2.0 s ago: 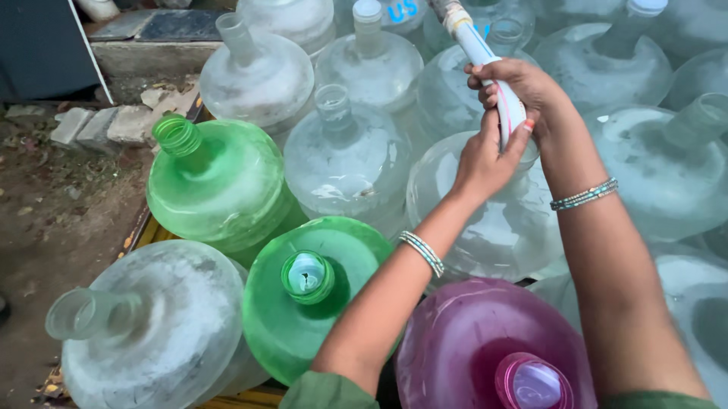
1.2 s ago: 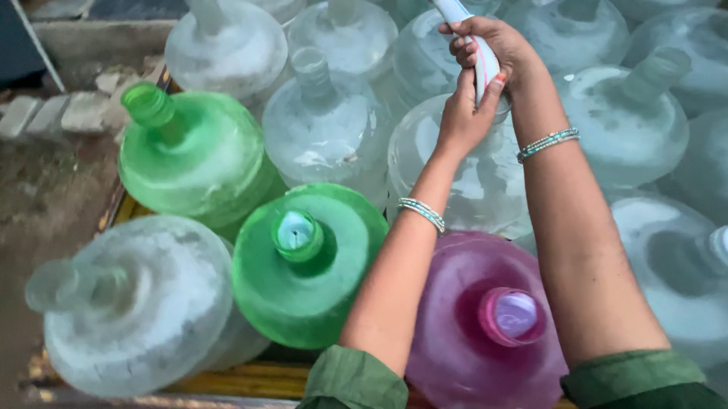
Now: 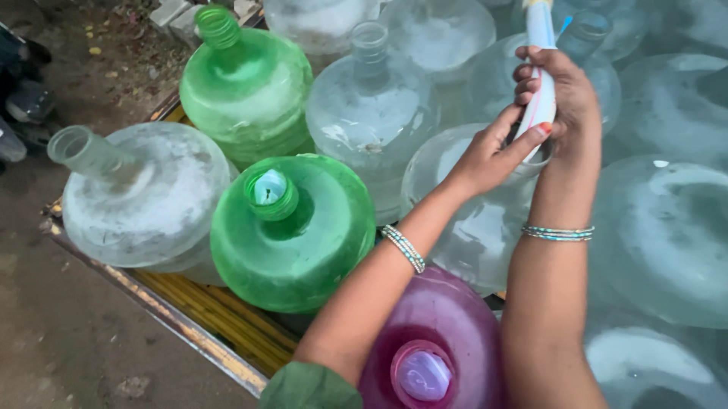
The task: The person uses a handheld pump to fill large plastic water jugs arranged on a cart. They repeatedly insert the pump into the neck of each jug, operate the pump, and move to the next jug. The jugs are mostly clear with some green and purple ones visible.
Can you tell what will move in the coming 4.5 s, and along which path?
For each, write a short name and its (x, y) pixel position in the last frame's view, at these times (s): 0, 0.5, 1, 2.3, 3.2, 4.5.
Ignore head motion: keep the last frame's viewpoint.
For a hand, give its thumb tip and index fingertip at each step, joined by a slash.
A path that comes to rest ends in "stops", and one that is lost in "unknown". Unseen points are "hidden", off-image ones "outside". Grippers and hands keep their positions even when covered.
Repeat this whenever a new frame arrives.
right hand: (538, 51)/(525, 54) (532, 54)/(520, 61) (532, 55)/(520, 59) (538, 49)/(526, 55) (534, 50)/(522, 55) (545, 35)/(523, 52)

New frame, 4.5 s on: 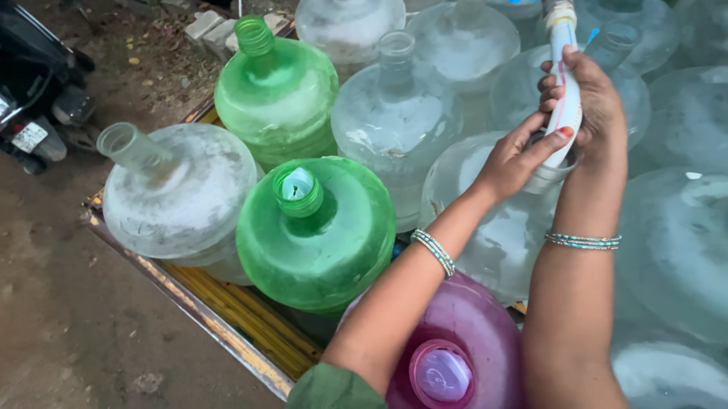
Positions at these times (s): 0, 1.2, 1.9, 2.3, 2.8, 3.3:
left hand: (560, 137)/(566, 118) (592, 134)/(571, 125) (581, 138)/(567, 127) (574, 138)/(563, 127) (567, 138)/(560, 129) (564, 140)/(557, 131)
right hand: (573, 49)/(550, 66) (565, 66)/(553, 74) (566, 64)/(552, 73) (567, 67)/(558, 74) (563, 69)/(552, 75) (561, 69)/(553, 76)

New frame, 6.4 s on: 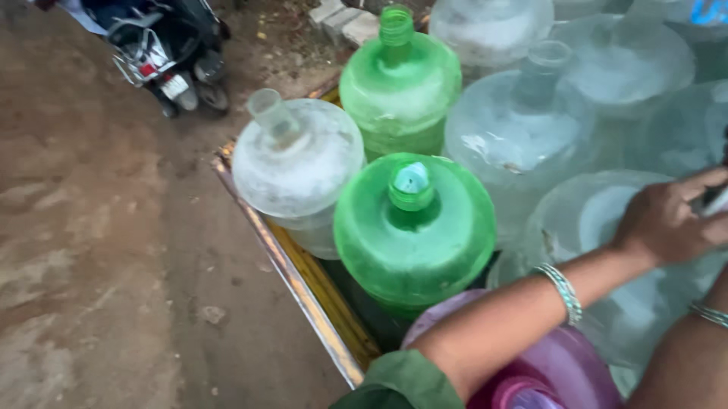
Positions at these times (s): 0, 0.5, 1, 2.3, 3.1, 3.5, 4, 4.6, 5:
white hose nozzle with valve: (718, 201) hidden hidden outside outside outside outside outside outside
left hand: outside/(727, 181) outside/(710, 215) outside outside/(720, 176) (723, 189)/(712, 175) outside/(724, 162) outside (727, 192)/outside outside

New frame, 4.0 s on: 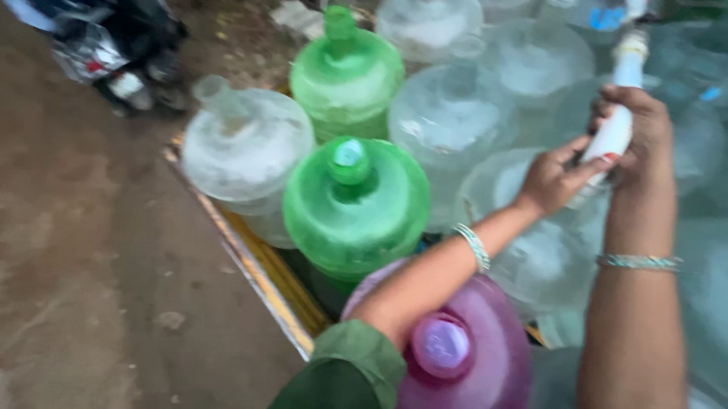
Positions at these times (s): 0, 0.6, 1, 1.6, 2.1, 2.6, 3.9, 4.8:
white hose nozzle with valve: (621, 116) (615, 118) (619, 115) (628, 112) (628, 111) (614, 133) (622, 117) (583, 130)
left hand: (608, 161)/(606, 148) (600, 164)/(605, 151) (604, 162)/(607, 149) (615, 158)/(614, 147) (614, 157)/(613, 148) (613, 161)/(607, 148) (605, 161)/(608, 148) (565, 169)/(579, 158)
right hand: (613, 86)/(609, 90) (607, 88)/(602, 90) (611, 84)/(607, 89) (611, 80)/(610, 85) (613, 81)/(613, 84) (606, 90)/(605, 92) (613, 90)/(609, 100) (575, 90)/(574, 102)

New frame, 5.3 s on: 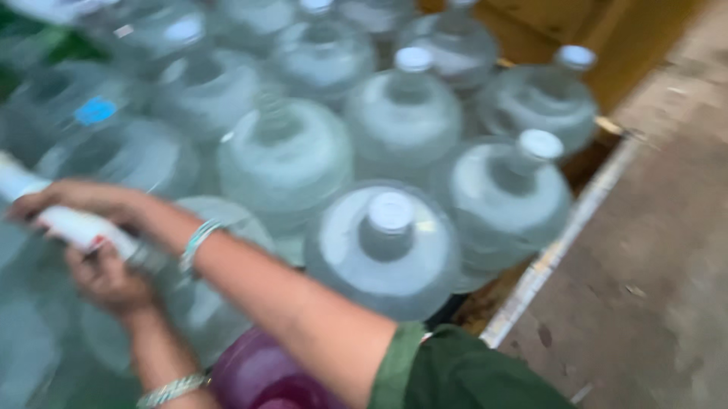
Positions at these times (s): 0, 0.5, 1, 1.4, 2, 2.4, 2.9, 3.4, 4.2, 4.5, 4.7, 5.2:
white hose nozzle with valve: (57, 216) (68, 212) (89, 197) (97, 188) (84, 188) (81, 191) (83, 190) stops
left hand: (104, 240)/(88, 225) (113, 232)/(107, 219) (127, 221)/(110, 205) (134, 213)/(114, 201) (125, 213)/(111, 199) stops

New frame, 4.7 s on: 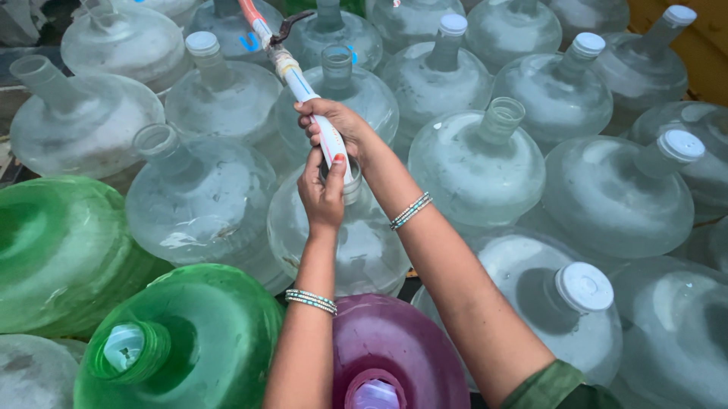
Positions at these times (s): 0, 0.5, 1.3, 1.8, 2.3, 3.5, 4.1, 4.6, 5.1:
white hose nozzle with valve: (323, 123) (324, 122) (324, 117) (327, 113) (326, 102) (331, 108) (337, 126) (333, 97) (334, 124)
left hand: (339, 157)/(333, 138) (340, 156)/(332, 137) (341, 155)/(332, 136) (345, 150)/(332, 129) (346, 141)/(336, 126) (343, 134)/(335, 124) (343, 137)/(330, 121) (347, 134)/(340, 123) (342, 135)/(330, 122)
right hand: (300, 107)/(303, 109) (301, 106)/(302, 108) (307, 104)/(300, 105) (309, 97)/(300, 100) (303, 83)/(294, 89) (300, 91)/(301, 99) (301, 92)/(300, 99) (307, 85)/(305, 92) (300, 89)/(297, 95)

